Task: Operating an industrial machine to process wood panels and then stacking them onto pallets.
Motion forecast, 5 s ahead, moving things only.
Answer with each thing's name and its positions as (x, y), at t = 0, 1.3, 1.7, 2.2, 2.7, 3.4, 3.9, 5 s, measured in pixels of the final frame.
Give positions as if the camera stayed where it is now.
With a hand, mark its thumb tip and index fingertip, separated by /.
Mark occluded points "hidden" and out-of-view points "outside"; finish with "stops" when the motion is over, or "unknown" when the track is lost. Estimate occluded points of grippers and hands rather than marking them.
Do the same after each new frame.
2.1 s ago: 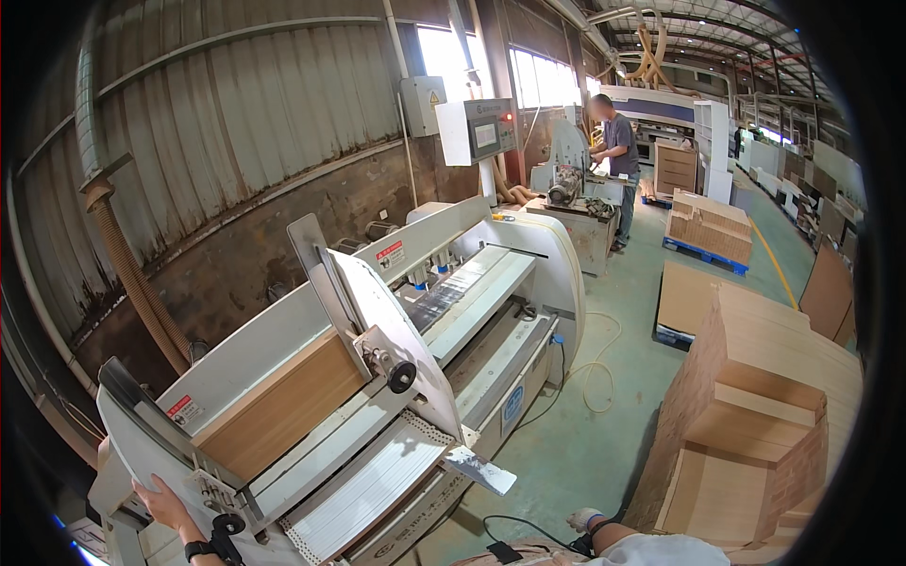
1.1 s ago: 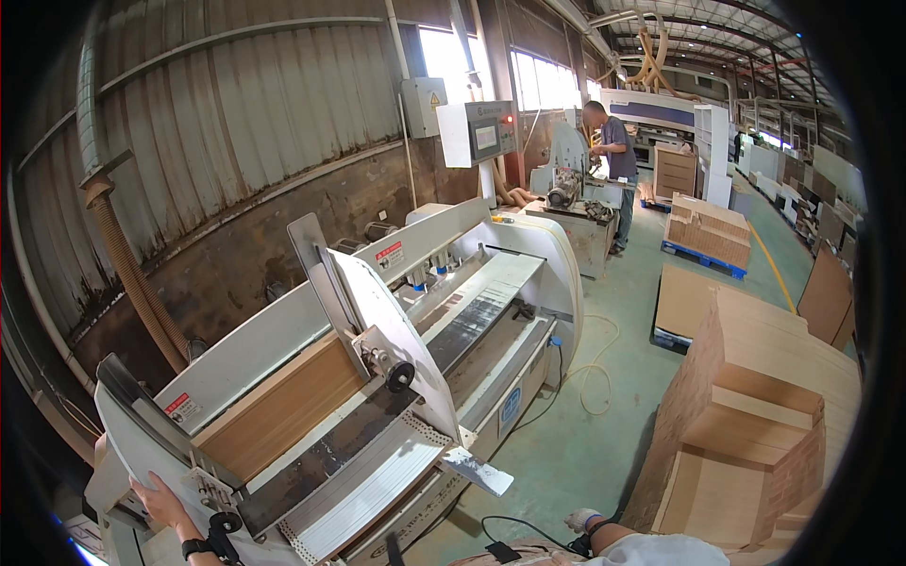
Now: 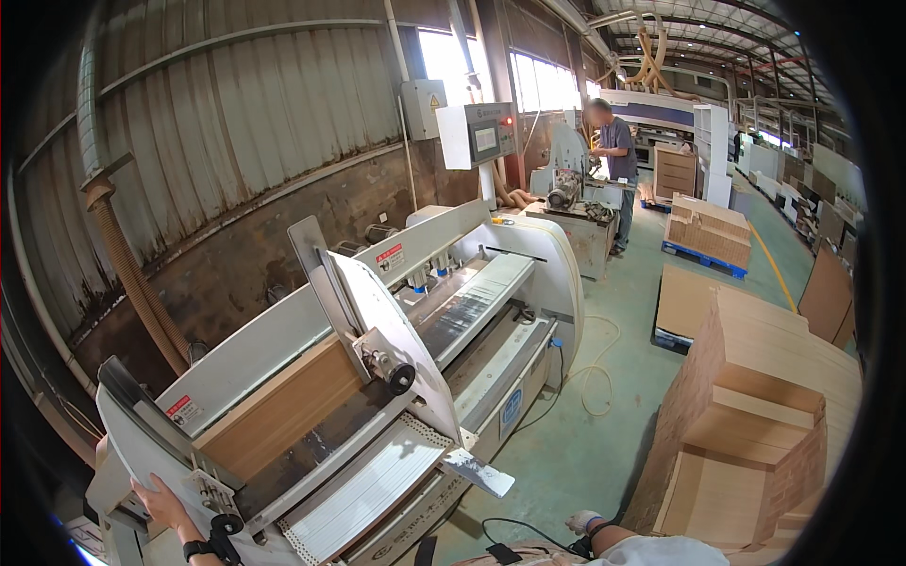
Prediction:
right hand: (570, 526)/(569, 527) (568, 529)/(567, 528) (574, 531)/(569, 525) (575, 532)/(570, 527) (569, 528)/(568, 528) (542, 489)/(545, 485) (457, 520)/(436, 515) (465, 528)/(456, 524)

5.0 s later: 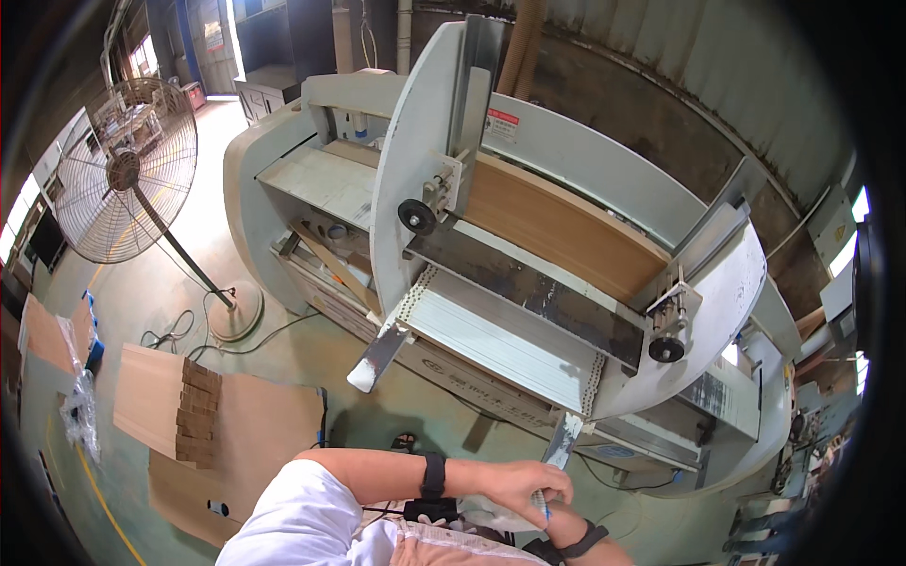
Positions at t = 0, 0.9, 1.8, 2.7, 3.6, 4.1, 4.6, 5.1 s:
bundle of white-faced wood strips: (498, 359) (493, 372) (484, 387) (381, 409) (387, 332) (361, 340) (206, 421) (165, 477)
left hand: (542, 518)/(564, 497) (424, 314)/(415, 296) (473, 382)/(498, 349) (369, 420)/(392, 425) (314, 461)/(306, 453) (341, 440)/(337, 431) (222, 450)/(202, 440) (154, 476)/(160, 477)
right hand: (517, 469)/(515, 456) (509, 513)/(502, 519) (514, 461)/(515, 462) (429, 446)/(416, 440) (387, 376)/(391, 342) (366, 387)/(369, 355) (196, 447)/(193, 422) (221, 452)/(229, 447)

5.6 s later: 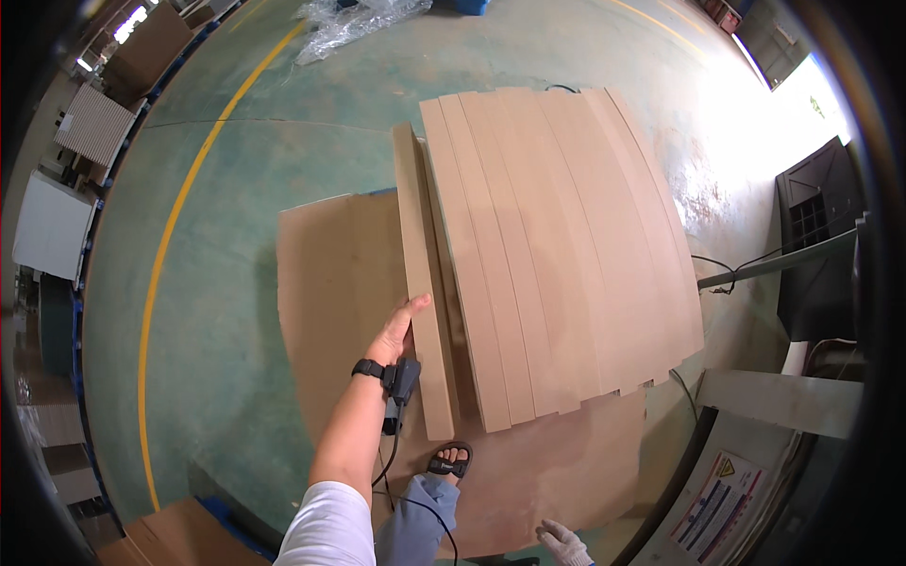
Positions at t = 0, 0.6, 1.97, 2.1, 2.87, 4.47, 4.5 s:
bundle of white-faced wood strips: (422, 286) (440, 269) hidden hidden hidden hidden hidden
left hand: (425, 299)/(432, 302) (443, 282)/(444, 289) outside outside unknown
right hand: (546, 536)/(547, 523) (520, 549)/(519, 537) outside outside outside unknown

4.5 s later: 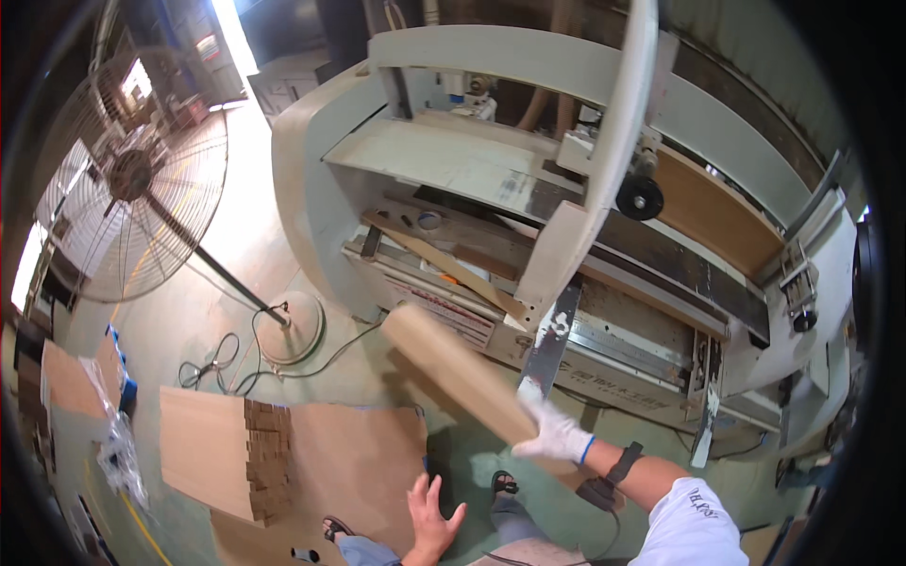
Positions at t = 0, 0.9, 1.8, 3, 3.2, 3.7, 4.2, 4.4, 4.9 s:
bundle of white-faced wood strips: (484, 396) (495, 346) (203, 529) (215, 509) (215, 507) (238, 525) (250, 505) (250, 501) hidden
left hand: (460, 504)/(447, 482) (490, 491)/(473, 475) (215, 534)/(223, 530) (218, 502)/(227, 514) (230, 508)/(229, 518) (257, 527)/(255, 534) (260, 509)/(261, 511) (261, 504)/(263, 507) (281, 552)/(285, 551)
right hand: (519, 450)/(524, 399) (536, 404)/(542, 360) (223, 502)/(217, 482) (230, 478)/(218, 461) (231, 477)/(218, 460) (233, 470)/(218, 457) (231, 472)/(217, 458) (232, 472)/(218, 456) (221, 478)/(213, 463)

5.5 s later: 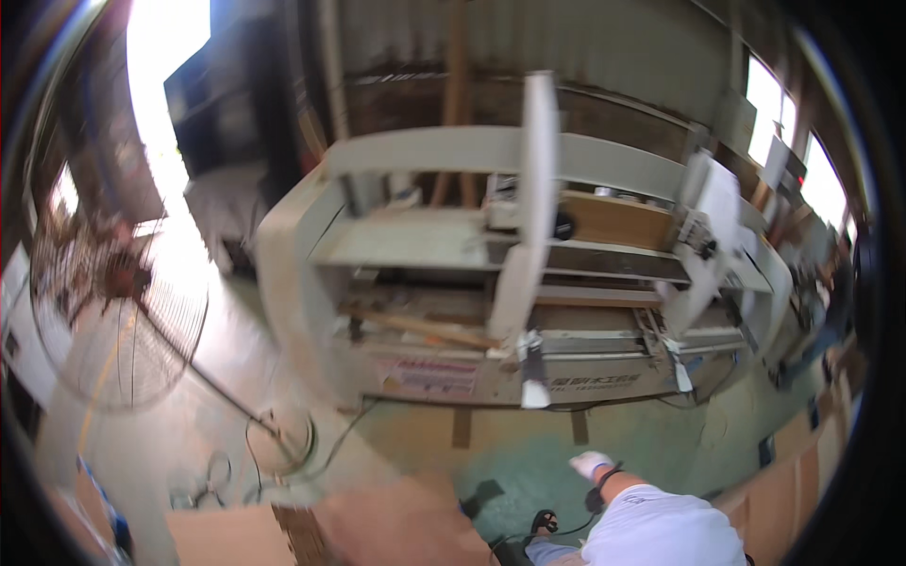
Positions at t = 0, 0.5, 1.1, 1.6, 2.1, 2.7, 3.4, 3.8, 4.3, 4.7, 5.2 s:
bundle of plain wood strips: hidden hidden hidden hidden hidden hidden hidden hidden hidden (809, 477) (795, 492)
left hand: outside (593, 403)/(584, 393) (607, 413)/(593, 418) (717, 433)/(710, 439) (804, 440)/(791, 451) (818, 445)/(811, 457) (805, 449)/(794, 458) (803, 450)/(789, 456) (809, 431)/(799, 443) (803, 407)/(790, 420) (768, 401)/(755, 410)
right hand: (574, 466)/(580, 467) (692, 464)/(682, 475) outside outside unknown

